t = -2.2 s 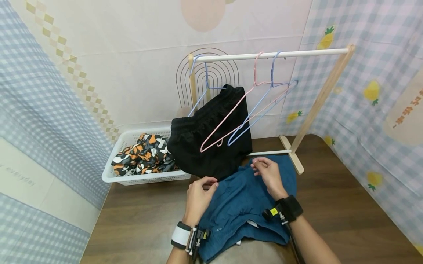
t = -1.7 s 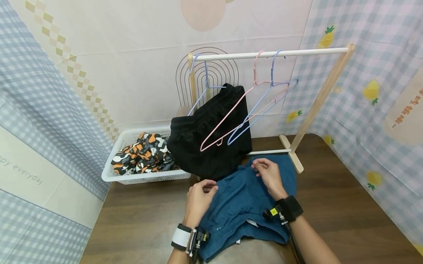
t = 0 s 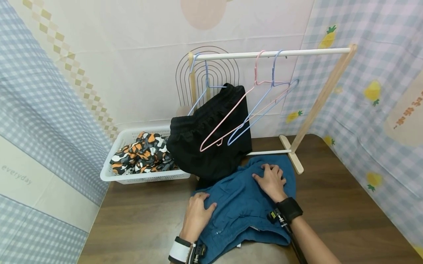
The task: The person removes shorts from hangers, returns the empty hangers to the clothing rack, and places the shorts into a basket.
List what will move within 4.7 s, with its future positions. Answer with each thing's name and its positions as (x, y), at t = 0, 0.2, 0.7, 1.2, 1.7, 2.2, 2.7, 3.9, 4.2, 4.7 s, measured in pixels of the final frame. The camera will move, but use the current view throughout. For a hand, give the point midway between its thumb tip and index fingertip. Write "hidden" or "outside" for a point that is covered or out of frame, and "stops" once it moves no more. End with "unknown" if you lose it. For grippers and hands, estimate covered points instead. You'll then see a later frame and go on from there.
teal blue shorts: (242, 204) (242, 204) (242, 204) (242, 204) (242, 204) (242, 204) (243, 207) (239, 213) stops
left hand: (214, 201) (213, 202) (214, 206) (214, 207) (215, 208) (216, 209) (218, 210) stops
right hand: (260, 171) (261, 169) (263, 167) (262, 170) (261, 172) (259, 176) (254, 178) (243, 191) (240, 193) (239, 194)

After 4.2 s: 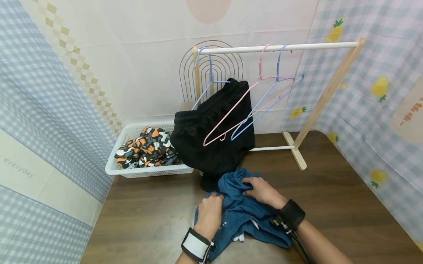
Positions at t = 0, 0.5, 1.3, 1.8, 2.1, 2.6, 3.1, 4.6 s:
teal blue shorts: (241, 209) (241, 209) (240, 211) (240, 211) (239, 209) (239, 209) (237, 207) (228, 204)
left hand: (222, 203) (222, 203) (222, 203) (222, 203) (222, 203) (221, 201) (219, 198) (211, 184)
right hand: (243, 188) (242, 190) (242, 190) (243, 190) (243, 189) (242, 188) (240, 187) (227, 188)

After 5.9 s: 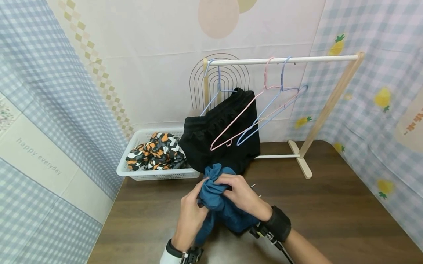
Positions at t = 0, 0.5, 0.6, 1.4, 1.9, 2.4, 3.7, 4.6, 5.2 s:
teal blue shorts: (221, 202) (216, 202) (215, 202) (204, 200) (194, 195) (186, 192) (167, 171) (156, 158) (148, 154)
left hand: (213, 187) (207, 187) (206, 188) (199, 191) (189, 188) (182, 184) (165, 169) (152, 157) (145, 152)
right hand: (216, 188) (211, 188) (210, 188) (201, 185) (193, 185) (188, 183) (172, 173) (162, 160) (155, 154)

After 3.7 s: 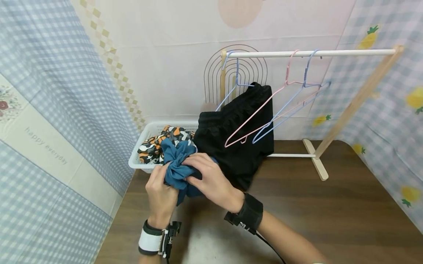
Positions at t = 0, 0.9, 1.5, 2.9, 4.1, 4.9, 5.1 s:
teal blue shorts: (180, 167) (169, 154) (161, 149) (160, 132) (167, 118) (168, 119) (171, 122)
left hand: (178, 165) (165, 152) (158, 147) (157, 132) (159, 126) (165, 123) (167, 128)
right hand: (185, 170) (175, 156) (168, 150) (163, 129) (165, 123) (169, 122) (173, 127)

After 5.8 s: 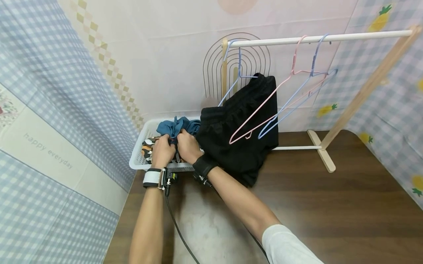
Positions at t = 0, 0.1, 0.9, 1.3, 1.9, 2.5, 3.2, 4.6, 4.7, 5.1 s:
teal blue shorts: (177, 130) (178, 130) (182, 136) (182, 136) (184, 133) (188, 134) (195, 137) stops
left hand: (174, 142) (175, 144) (181, 152) (180, 151) (179, 144) (178, 142) (180, 142) (199, 128) (200, 127) (203, 127)
right hand: (180, 141) (181, 142) (185, 155) (187, 154) (185, 147) (184, 149) (185, 150) (198, 147) (201, 144) (208, 131)

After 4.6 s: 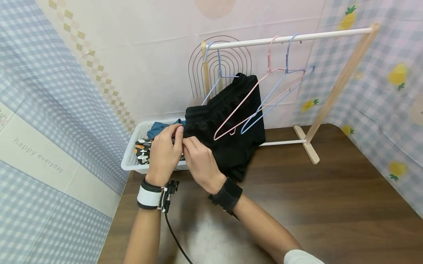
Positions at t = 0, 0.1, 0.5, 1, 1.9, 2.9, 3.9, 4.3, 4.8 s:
blue plastic hanger: (220, 78) (220, 78) (220, 78) (220, 78) (221, 76) (224, 71) (231, 64) (234, 64) (235, 66)
left hand: (183, 126) (185, 126) (188, 126) (189, 125) (190, 123) (190, 116) (191, 103) (191, 99) (192, 100)
right hand: (184, 144) (186, 142) (192, 128) (197, 113) (202, 101) (202, 94) (207, 85) stops

